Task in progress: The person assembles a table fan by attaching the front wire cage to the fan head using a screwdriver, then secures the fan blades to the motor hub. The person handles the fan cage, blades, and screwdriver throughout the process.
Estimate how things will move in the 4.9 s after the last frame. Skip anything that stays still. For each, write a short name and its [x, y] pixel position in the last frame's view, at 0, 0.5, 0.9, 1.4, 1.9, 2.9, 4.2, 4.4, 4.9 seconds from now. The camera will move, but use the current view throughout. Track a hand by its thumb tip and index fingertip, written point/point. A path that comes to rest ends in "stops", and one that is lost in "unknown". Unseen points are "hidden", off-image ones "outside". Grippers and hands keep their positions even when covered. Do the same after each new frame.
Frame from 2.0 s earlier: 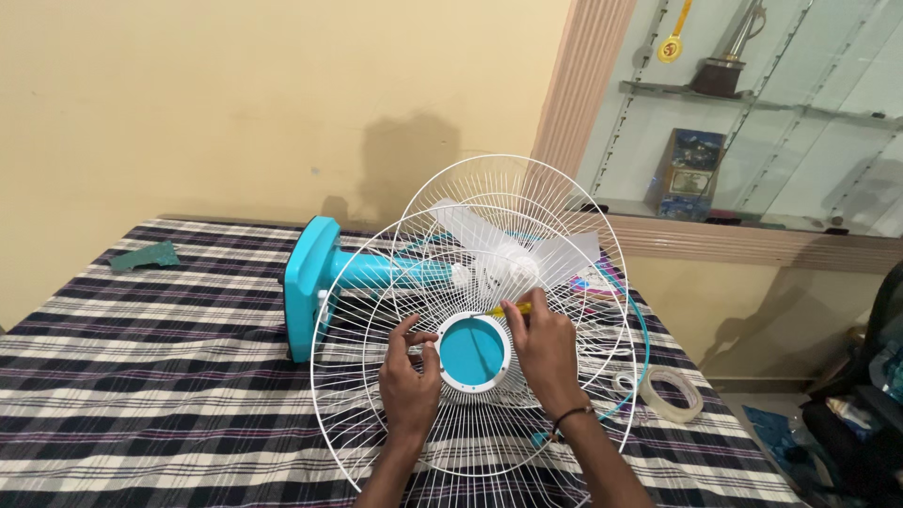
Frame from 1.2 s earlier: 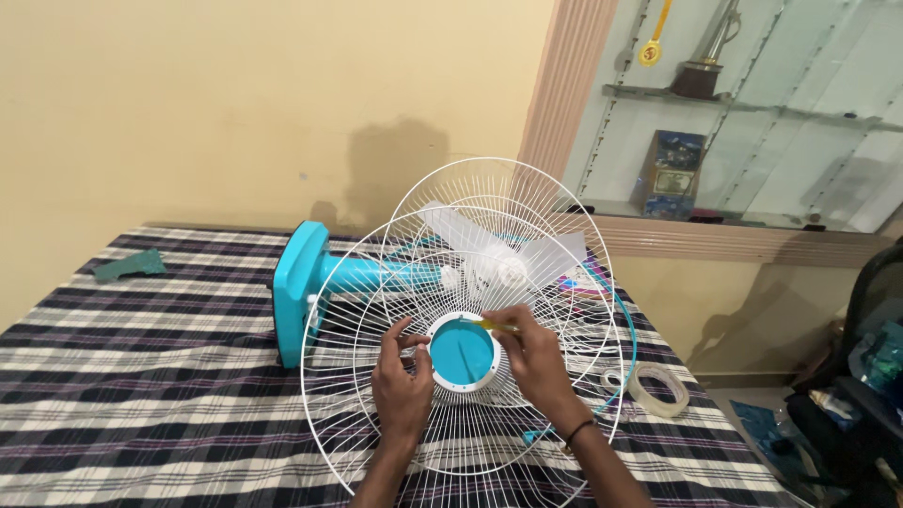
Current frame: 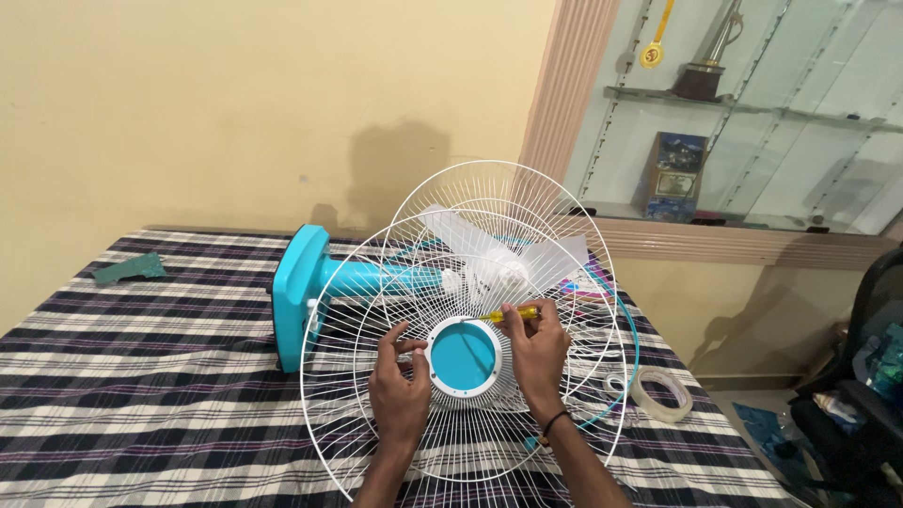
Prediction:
yellow-handled screwdriver: [504, 315] [493, 312] [481, 320] [516, 316] [506, 320] [478, 319] [508, 315] [506, 316] [476, 318]
left hand: [420, 351]/[402, 322] [419, 353]/[402, 323] [419, 351]/[402, 321] [418, 352]/[402, 322] [418, 352]/[401, 322] [419, 349]/[400, 314] [430, 359]/[425, 323] [435, 354]/[401, 310] [478, 383]/[430, 307]
right hand: [508, 307]/[516, 310] [480, 311]/[494, 305] [485, 332]/[482, 317] [523, 307]/[526, 311] [512, 312]/[518, 317] [484, 332]/[480, 317] [512, 310]/[520, 308] [509, 310]/[517, 307] [480, 326]/[478, 308]

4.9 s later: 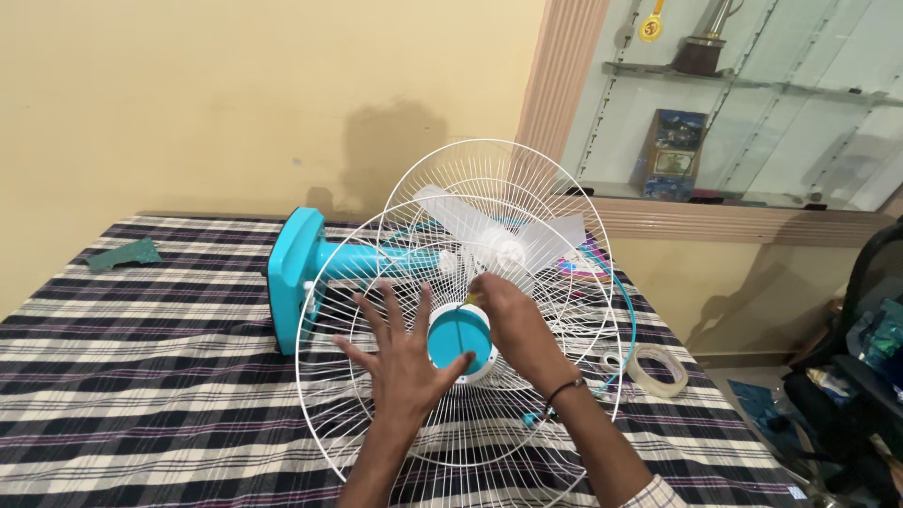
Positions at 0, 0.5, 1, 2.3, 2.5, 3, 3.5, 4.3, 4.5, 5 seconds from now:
yellow-handled screwdriver: [473, 299] [510, 297] [506, 308] [479, 303] [503, 307] [591, 390] [637, 426] [595, 464] [595, 464] hidden
left hand: [475, 363]/[426, 289] [458, 409]/[424, 303] [446, 316]/[409, 275] [464, 390]/[426, 303] [464, 397]/[429, 305] [457, 393]/[428, 306] [459, 386]/[416, 306] [455, 384]/[414, 306] [458, 380]/[416, 304] [465, 380]/[421, 307]
right hand: [476, 307]/[474, 289] [513, 292]/[517, 290] [514, 297]/[515, 307] [485, 311]/[484, 299] [505, 311]/[513, 300] [603, 396]/[607, 390] [631, 443]/[639, 456] [607, 450]/[615, 454] [613, 427]/[621, 430] [505, 360]/[511, 360]

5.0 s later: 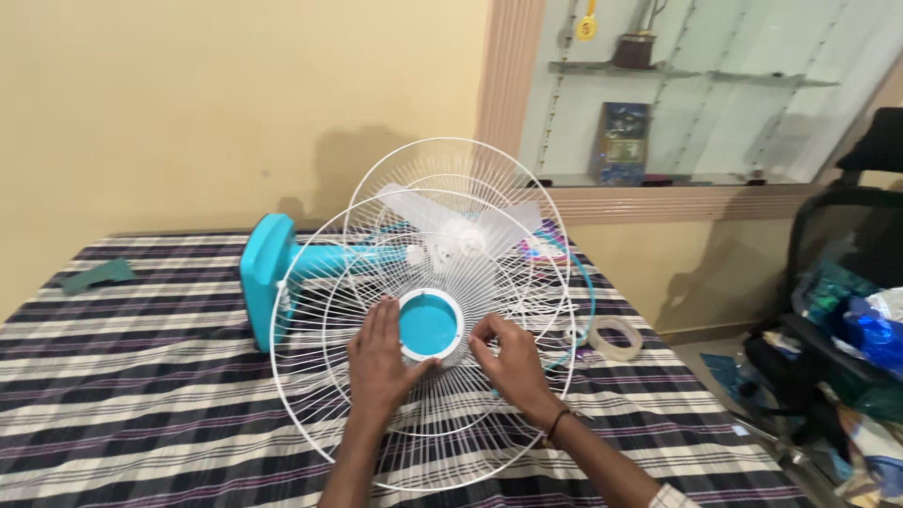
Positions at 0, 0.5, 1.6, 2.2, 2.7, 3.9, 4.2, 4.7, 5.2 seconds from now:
right hand: [472, 341]/[478, 340] [454, 304]/[462, 290] [433, 291]/[430, 287] [427, 294]/[432, 294] [420, 297]/[429, 288] [425, 294]/[429, 289] [429, 296]/[428, 288] [433, 296]/[432, 289] [456, 309]/[451, 306]

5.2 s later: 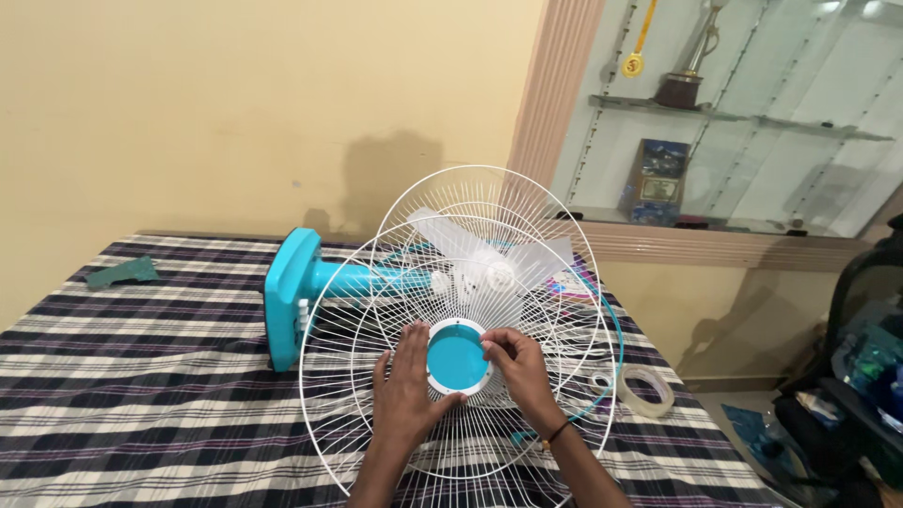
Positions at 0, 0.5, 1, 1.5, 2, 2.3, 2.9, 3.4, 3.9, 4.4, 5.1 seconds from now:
yellow-handled screwdriver: [545, 444] [545, 444] [545, 444] [545, 444] [545, 444] [545, 444] [545, 444] [545, 444] [545, 444] [545, 444] [590, 488]
left hand: [465, 405]/[420, 328] [465, 408]/[425, 321] [488, 408]/[464, 337] [481, 407]/[470, 355] [485, 405]/[472, 354] [483, 404]/[468, 354] [474, 404]/[458, 358] stops
right hand: [486, 344]/[481, 340] [502, 391]/[499, 390] [499, 392]/[497, 388] [507, 375]/[503, 375] [519, 399]/[517, 399] [536, 419]/[537, 417] [612, 461]/[611, 455] [617, 488]/[619, 468] [612, 497]/[610, 456] [625, 468]/[622, 457] [599, 484]/[612, 486]

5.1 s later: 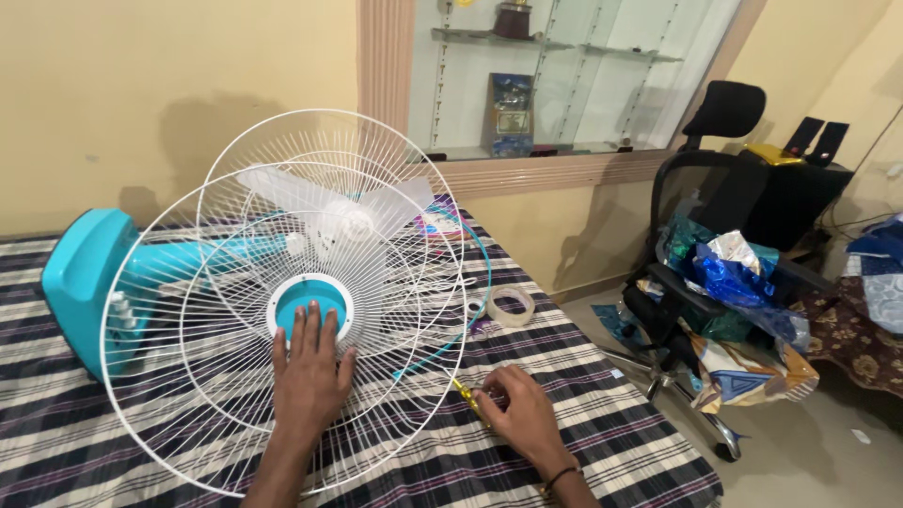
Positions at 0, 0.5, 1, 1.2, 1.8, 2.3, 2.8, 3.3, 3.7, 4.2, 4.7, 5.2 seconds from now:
white wire fan cage with turquoise center cap: [310, 312] [308, 315] [309, 321] [311, 318] [322, 311] stops
yellow-handled screwdriver: [468, 398] [478, 383] [498, 336] [477, 330] [423, 301] [361, 318] [370, 321] [359, 309] [343, 320] [343, 321] [341, 324] [329, 320]
left hand: [351, 351]/[329, 311] [315, 341]/[294, 301] [336, 371]/[299, 294] [341, 365]/[309, 290] [344, 354]/[278, 289] [334, 362]/[268, 290] [310, 369]/[262, 287] [325, 373]/[281, 296] stops
right hand: [475, 392]/[487, 391] [488, 391]/[499, 392] [514, 351]/[507, 340] [491, 338]/[483, 327] [425, 300]/[425, 298] [363, 314]/[362, 312] [371, 320]/[372, 318] [356, 309]/[360, 297] [335, 321]/[348, 294] [334, 326]/[343, 304] [330, 326]/[339, 301] [317, 324]/[324, 293]

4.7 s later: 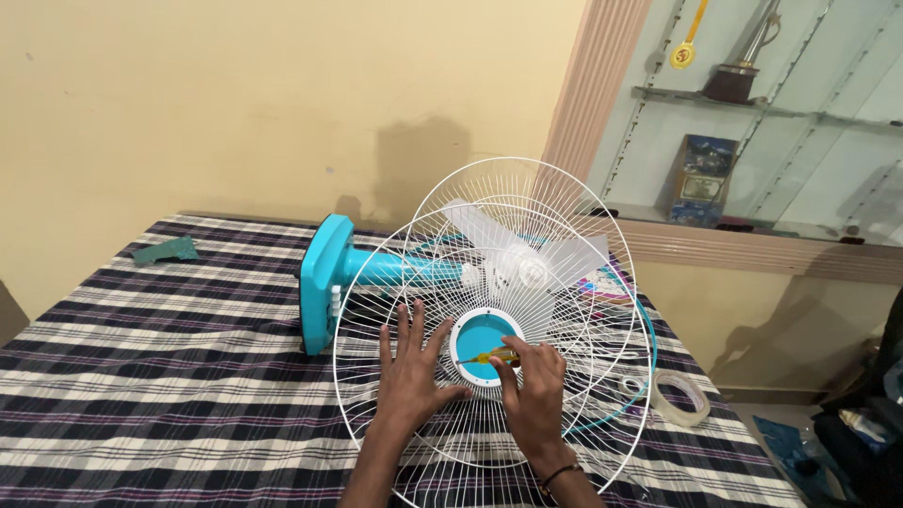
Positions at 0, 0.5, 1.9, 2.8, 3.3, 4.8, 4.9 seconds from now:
left hand: [471, 405]/[450, 320] [470, 404]/[450, 320] [470, 403]/[450, 320] [465, 386]/[446, 325] [465, 394]/[447, 326] stops
right hand: [491, 362]/[503, 340] [482, 357]/[494, 330] [484, 355]/[484, 345] [505, 358]/[514, 354] [501, 359]/[510, 356] stops

